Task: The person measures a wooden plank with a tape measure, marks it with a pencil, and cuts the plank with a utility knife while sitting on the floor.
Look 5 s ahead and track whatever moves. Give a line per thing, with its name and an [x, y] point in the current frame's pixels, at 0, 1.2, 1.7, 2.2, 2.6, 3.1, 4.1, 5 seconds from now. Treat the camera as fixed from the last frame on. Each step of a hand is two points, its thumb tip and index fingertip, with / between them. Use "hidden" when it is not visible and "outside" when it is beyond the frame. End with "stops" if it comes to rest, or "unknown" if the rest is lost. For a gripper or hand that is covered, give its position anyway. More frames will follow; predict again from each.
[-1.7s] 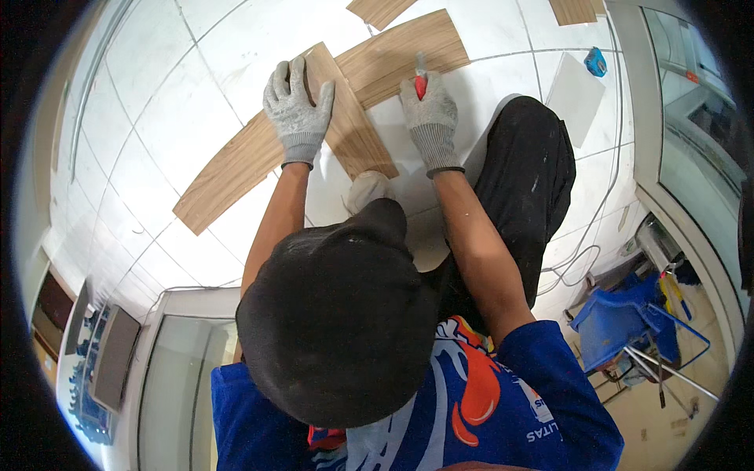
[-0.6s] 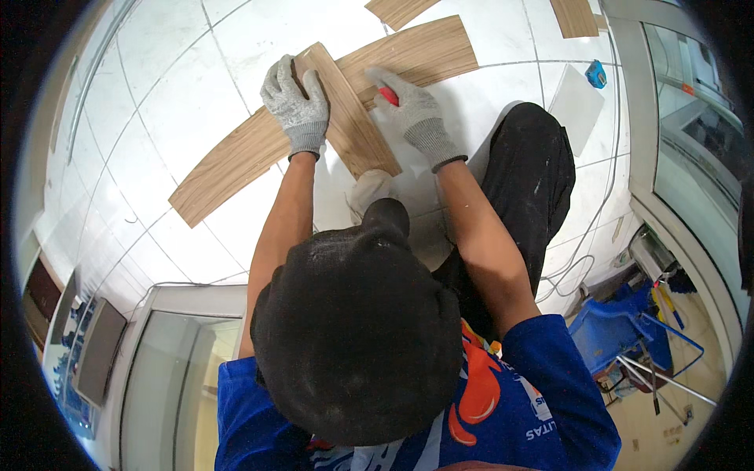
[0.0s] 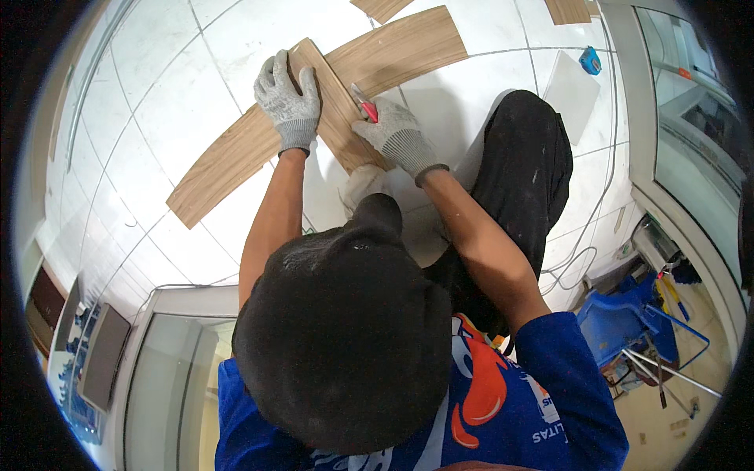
red utility knife: [366, 107] [381, 97] [378, 98] [377, 96] [379, 88] [463, 44] [419, 56] [444, 49]
long wood-grain plank: [257, 135] [257, 135] [257, 135] [257, 135] [257, 135] [261, 130] [265, 126] [270, 123]
left hand: [311, 69]/[285, 52] [329, 67]/[294, 49] [328, 68]/[294, 49] [329, 67]/[294, 49] [328, 66]/[295, 47] [330, 65]/[298, 46] [352, 90]/[319, 49] [355, 114]/[324, 50]
right hand: [355, 124]/[376, 119] [372, 105]/[385, 103] [369, 107]/[383, 105] [368, 106]/[383, 105] [371, 89]/[386, 90] [439, 48]/[469, 38] [407, 57]/[421, 40] [433, 53]/[441, 56]

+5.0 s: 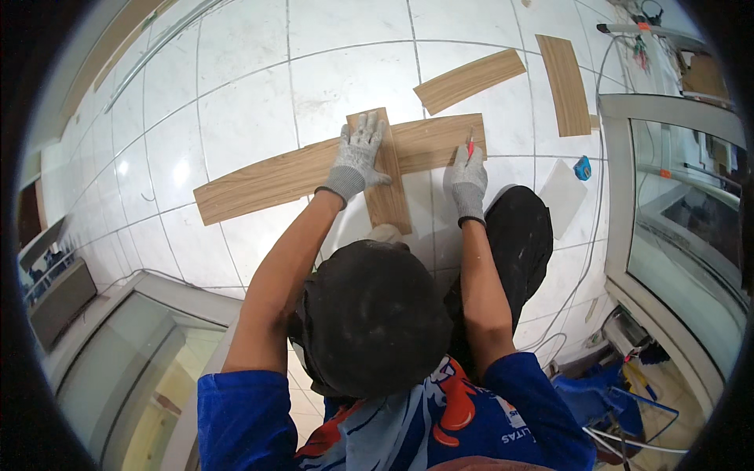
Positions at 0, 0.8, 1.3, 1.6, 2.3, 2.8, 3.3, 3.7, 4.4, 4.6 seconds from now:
long wood-grain plank: [320, 165] [336, 164] stops
left hand: [388, 181]/[380, 121] [389, 182]/[385, 138] [392, 184]/[392, 134] [389, 175]/[384, 135] stops
right hand: [461, 148]/[466, 151] [392, 151]/[400, 137] [390, 148]/[397, 147] [394, 178]/[403, 167] [399, 153]/[406, 136] [388, 144]/[395, 139] [398, 191]/[404, 179] [403, 158]/[408, 139] [394, 166]/[401, 159] [400, 183]/[406, 175]

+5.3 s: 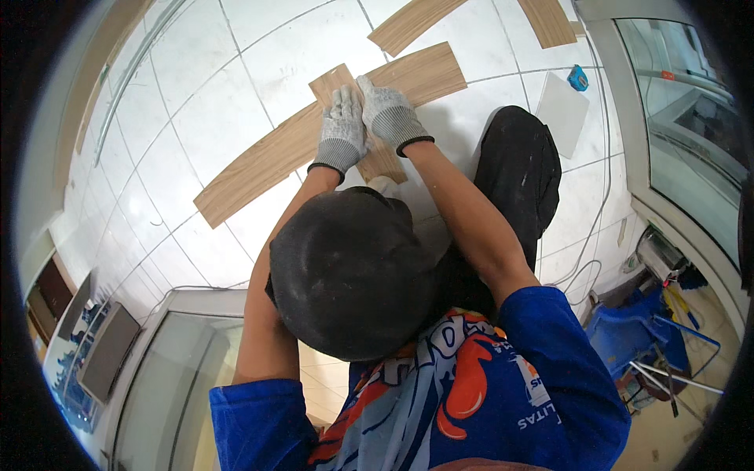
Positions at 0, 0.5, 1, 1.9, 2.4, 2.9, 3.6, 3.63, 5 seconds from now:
red utility knife: hidden hidden hidden hidden [371, 130] [456, 75] [416, 117] [417, 118] [365, 131]
short wood-grain plank: [359, 125] [352, 124] [351, 127] [364, 121] [337, 109] [422, 72] [496, 63] stops
left hand: [369, 138]/[353, 92] [368, 134]/[351, 87] [365, 140]/[349, 91] [371, 135]/[356, 85] [356, 131]/[321, 106] [353, 119]/[333, 98] [397, 137]/[412, 140] [393, 138]/[407, 139] [380, 137]/[381, 133]
right hand: [365, 99]/[365, 87] [382, 139]/[387, 129] [382, 118]/[386, 112] [397, 153]/[399, 143] [367, 140]/[376, 127] [448, 78]/[448, 80] [420, 94]/[399, 109] [409, 96]/[391, 112] [370, 146]/[368, 136]

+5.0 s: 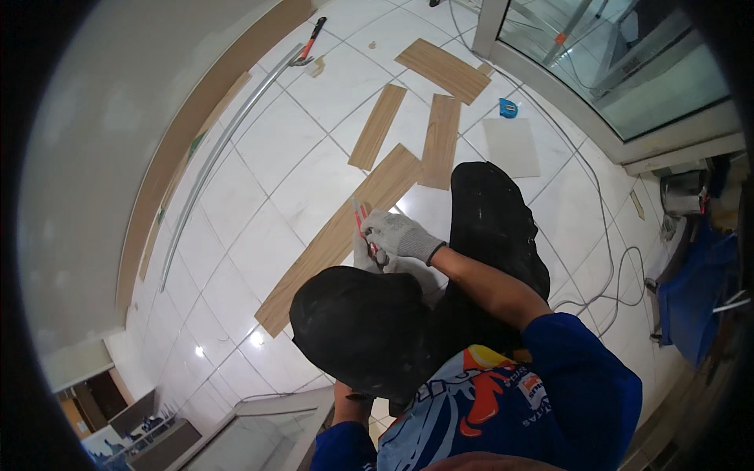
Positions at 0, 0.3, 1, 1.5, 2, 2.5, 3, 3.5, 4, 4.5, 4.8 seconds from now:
red utility knife: [363, 226] [362, 224] [362, 217] [375, 209] [451, 131] [451, 147] [451, 147] [451, 147] [451, 147] hidden hidden
long wood-grain plank: [335, 237] [335, 237] [335, 237] [335, 237] [336, 232] [333, 233] [292, 186] [199, 224] [201, 204] hidden hidden
wood-grain plank offcut: hidden hidden hidden hidden hidden hidden hidden [358, 91] [470, 57] hidden hidden
left hand: [380, 230]/[382, 228] [379, 233]/[382, 230] [379, 233]/[380, 229] [387, 225]/[384, 219] [370, 232]/[340, 199] [361, 223]/[345, 215] [263, 171]/[275, 197] [163, 181]/[179, 197] [171, 156]/[184, 188] unknown
right hand: [371, 236]/[369, 231] [372, 246]/[369, 239] [375, 240]/[378, 235] [383, 223]/[383, 223] [446, 133]/[452, 134] [369, 198]/[367, 179] [276, 150]/[295, 156] [308, 93]/[321, 95] [406, 49]/[410, 58] unknown

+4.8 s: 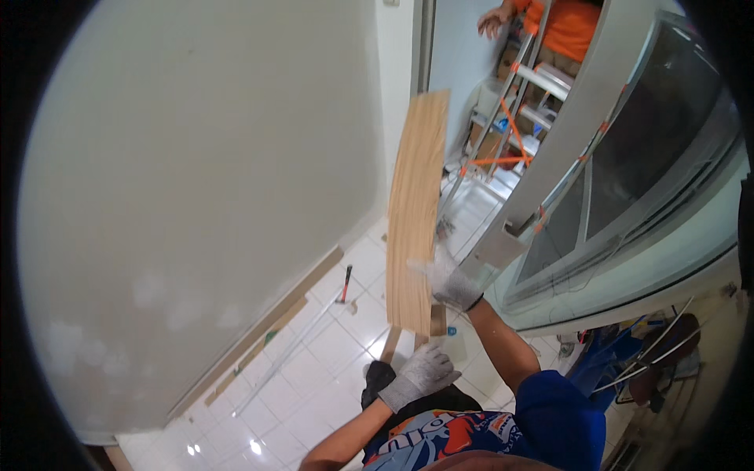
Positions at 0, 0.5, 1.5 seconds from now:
long wood-grain plank: [415, 212] [447, 58] [483, 48]
left hand: [448, 372]/[440, 370] [305, 339]/[305, 349] [307, 297]/[306, 304]
right hand: [411, 265]/[416, 248] [447, 79]/[452, 77] [501, 64]/[508, 47]

